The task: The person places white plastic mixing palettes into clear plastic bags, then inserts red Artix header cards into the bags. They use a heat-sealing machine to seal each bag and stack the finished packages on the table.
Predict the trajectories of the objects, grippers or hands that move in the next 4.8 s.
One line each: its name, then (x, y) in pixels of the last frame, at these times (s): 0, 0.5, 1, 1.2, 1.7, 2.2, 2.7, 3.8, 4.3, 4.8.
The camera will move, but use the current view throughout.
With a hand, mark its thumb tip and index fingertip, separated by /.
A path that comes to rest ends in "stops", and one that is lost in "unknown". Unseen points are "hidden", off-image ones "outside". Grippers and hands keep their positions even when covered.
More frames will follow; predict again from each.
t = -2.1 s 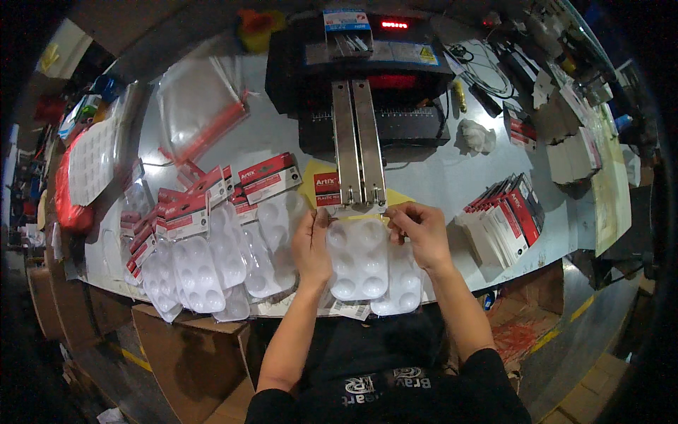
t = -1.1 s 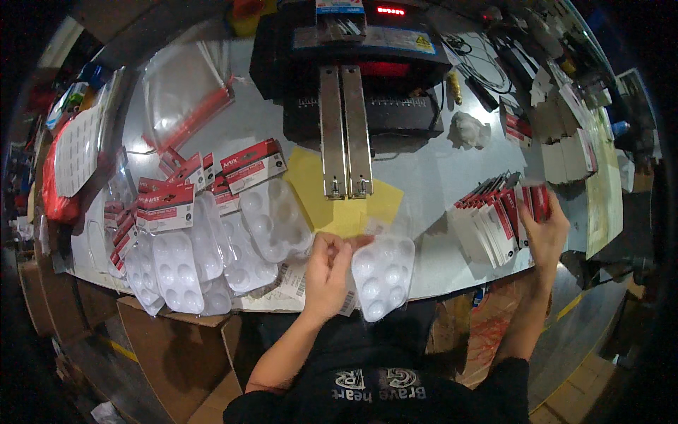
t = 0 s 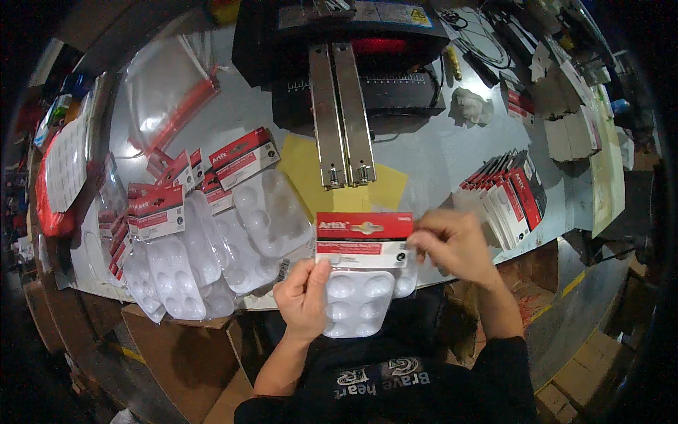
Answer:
white palette in clear bag: (357, 297) (347, 255) (325, 305) (183, 285) (172, 278) (172, 278) (172, 278) (172, 278) (172, 278) hidden
red Artix header card: (363, 240) (333, 183) (328, 238) (148, 224) (152, 216) (152, 216) (152, 216) (152, 216) (152, 216) hidden
white palette in clear bag: (406, 273) (406, 273) (406, 273) (406, 273) (388, 272) (357, 312) (356, 295) (341, 248) (313, 335) (165, 266)
red Artix header card: hidden hidden hidden (520, 189) (541, 190) (395, 250) (366, 240) (333, 168) (300, 229) (167, 178)
left hand: (324, 261)/(327, 262) (303, 207)/(311, 215) (286, 252)/(291, 257) (137, 259)/(139, 261) (356, 233)/(353, 238) (357, 277)/(356, 275) (318, 263)/(323, 262) (302, 196)/(311, 206) (334, 286)/(287, 247) (191, 249)/(160, 230)
right hand: (403, 234)/(408, 234) (382, 202)/(377, 214) (477, 185)/(491, 163) (505, 201)/(535, 168) (525, 192)/(539, 170) (376, 265)/(396, 244) (402, 223)/(402, 222) (381, 188)/(378, 196) (354, 228)/(353, 240) (264, 209)/(285, 196)

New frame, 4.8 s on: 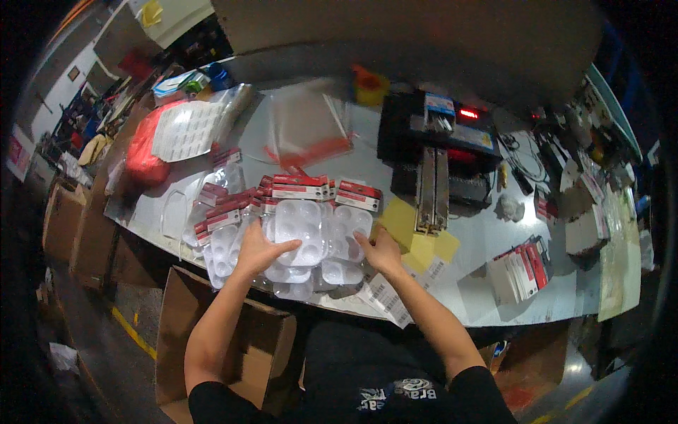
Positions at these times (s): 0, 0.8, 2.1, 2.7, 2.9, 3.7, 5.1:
stack of packaged palettes: hidden (306, 225) (362, 220) (406, 287) (416, 295) (464, 272) (460, 278)
bagged white palette with red header: hidden hidden hidden (323, 219) (323, 219) (319, 216) (313, 249)
left hand: (297, 242)/(268, 221) (289, 232)/(283, 227) (340, 283)/(286, 204) (398, 325)/(388, 258) (402, 320)/(391, 253) (347, 234)/(299, 211) (321, 270)/(283, 252)
right hand: (355, 242)/(370, 241) (307, 243)/(345, 213) (367, 286)/(372, 242) (416, 333)/(410, 293) (418, 334)/(430, 275) (450, 321)/(452, 286) (446, 329)/(444, 321)

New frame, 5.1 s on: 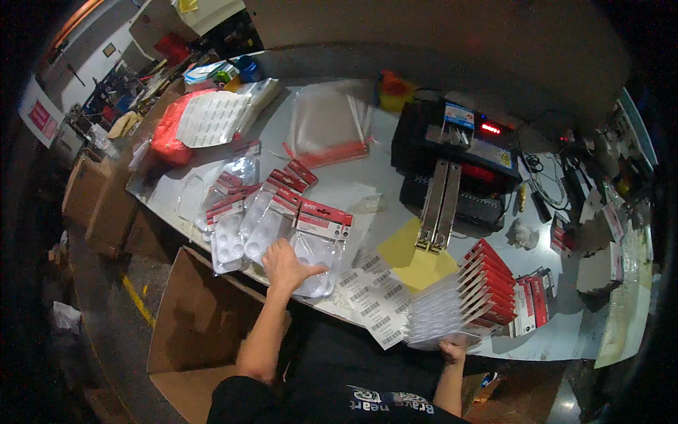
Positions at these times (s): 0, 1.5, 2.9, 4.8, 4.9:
stack of packaged palettes: (461, 300) (402, 292) (325, 277) (303, 299) (304, 298)
left hand: (321, 270)/(286, 248) (371, 326)/(368, 261) (353, 322)/(352, 281) (335, 329)/(333, 291) (335, 330)/(332, 292)
right hand: (437, 349)/(437, 342) (396, 343)/(402, 293) (314, 342)/(326, 320) (325, 337)/(368, 292) (325, 336)/(367, 292)

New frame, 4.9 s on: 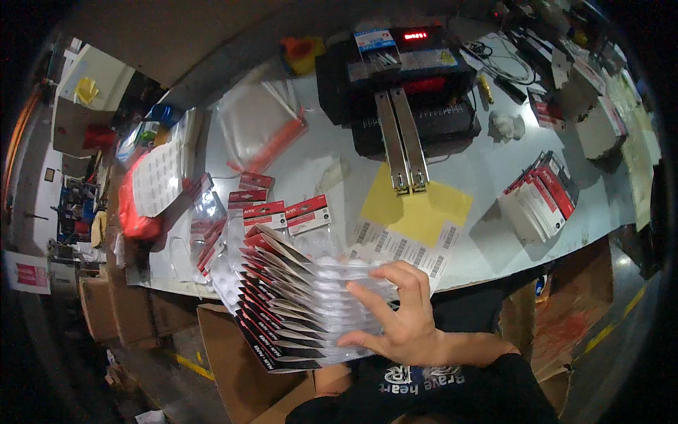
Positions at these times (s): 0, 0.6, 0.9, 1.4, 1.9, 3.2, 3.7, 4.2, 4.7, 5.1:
stack of packaged palettes: (316, 302) (320, 294) (293, 267) (305, 268) (271, 303) (371, 321) (371, 318) (365, 322) (364, 317) (358, 319)
large clear self-seal bag: hidden hidden (255, 124) (284, 154) (324, 196) (318, 246) (316, 244) (311, 241) (323, 239) (317, 243)
left hand: (366, 311)/(347, 275) (357, 305)/(338, 276) (346, 291)/(331, 264) (344, 295)/(330, 268) (325, 319)/(308, 288) (372, 370)/(336, 303) (370, 359)/(339, 298) (387, 353)/(334, 309) (385, 348)/(343, 309) (381, 347)/(314, 312)
right hand: (345, 339)/(361, 278) (310, 256)/(305, 219) (289, 173)/(275, 158) (337, 180)/(331, 162) (318, 149)/(319, 146) (354, 261)/(359, 256) (357, 262)/(361, 259) (355, 296)/(347, 288) (359, 324)/(351, 314) (343, 309)/(332, 300)

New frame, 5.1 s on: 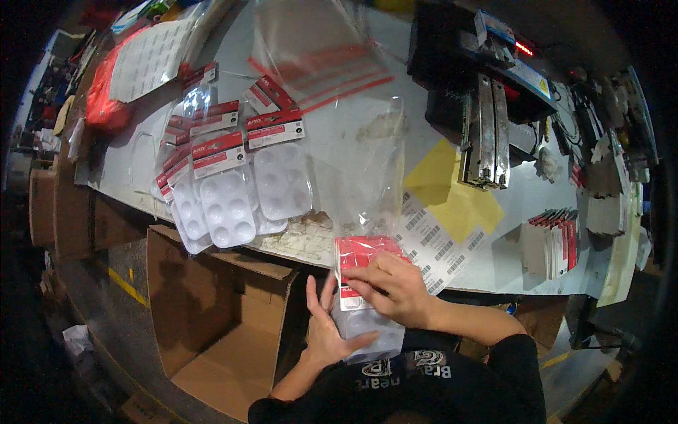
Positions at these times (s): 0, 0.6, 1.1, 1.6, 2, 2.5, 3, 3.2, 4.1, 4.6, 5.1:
stack of packaged palettes: (370, 300) (367, 299) (360, 307) (352, 302) (371, 299) (370, 296) (368, 302) (381, 308) (489, 187) (463, 188) (433, 181)
large clear self-seal bag: (370, 201) (345, 220) (344, 222) (344, 223) (360, 223) (365, 232) (386, 228) (368, 216) (574, 112) (527, 126) (459, 133)
white barcode label sheet: (428, 242) (428, 242) (428, 242) (428, 242) (464, 209) (468, 222) stops
yellow backing sheet: (453, 194) (453, 194) (453, 194) (453, 194) (506, 198) stops
left hand: (378, 334)/(310, 277) (368, 327)/(346, 286) (359, 348)/(309, 299) (357, 334)/(332, 296) (376, 325)/(339, 285) (375, 312)/(338, 274) (373, 342)/(343, 289) (377, 362)/(343, 306) (439, 283)/(416, 216) (422, 290)/(390, 208) (389, 271)/(369, 212)
right hand: (358, 285)/(351, 273) (387, 295)/(369, 277) (401, 297)/(407, 294) (410, 299)/(406, 282) (454, 258)/(457, 236) (395, 313)/(394, 307) (375, 322)/(366, 297) (390, 339)/(381, 306) (462, 270)/(464, 217) (456, 257)/(456, 209) (437, 257)/(413, 226)

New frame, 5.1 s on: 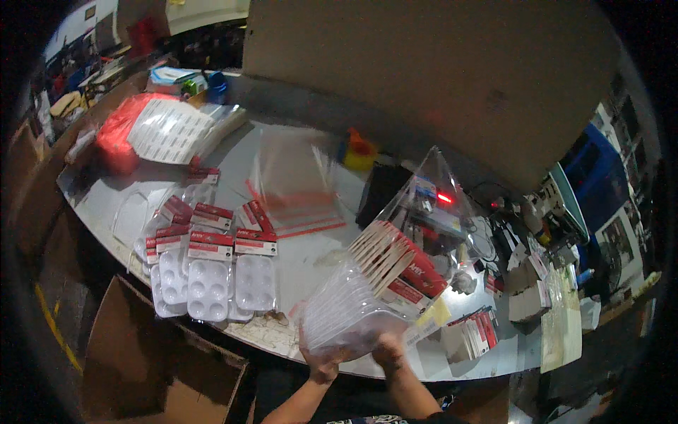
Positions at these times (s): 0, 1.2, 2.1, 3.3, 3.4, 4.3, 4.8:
stack of packaged palettes: (368, 291) (342, 286) (342, 286) (342, 286) (342, 286) (338, 403) (327, 397)
large clear self-seal bag: (387, 260) (333, 301) (342, 306) (336, 306) (334, 304) (346, 401) (329, 395)
left hand: (335, 353)/(318, 316) (316, 363)/(295, 352) (308, 361)/(301, 363) (301, 359)/(316, 359) (307, 365)/(324, 368) (267, 381)/(275, 388) (290, 382)/(288, 388)
right hand: (371, 339)/(353, 322) (379, 374)/(382, 365) (371, 367)/(369, 357) (471, 406)/(473, 401) (401, 370)/(401, 357) (402, 372)/(393, 373) (361, 380)/(364, 388)

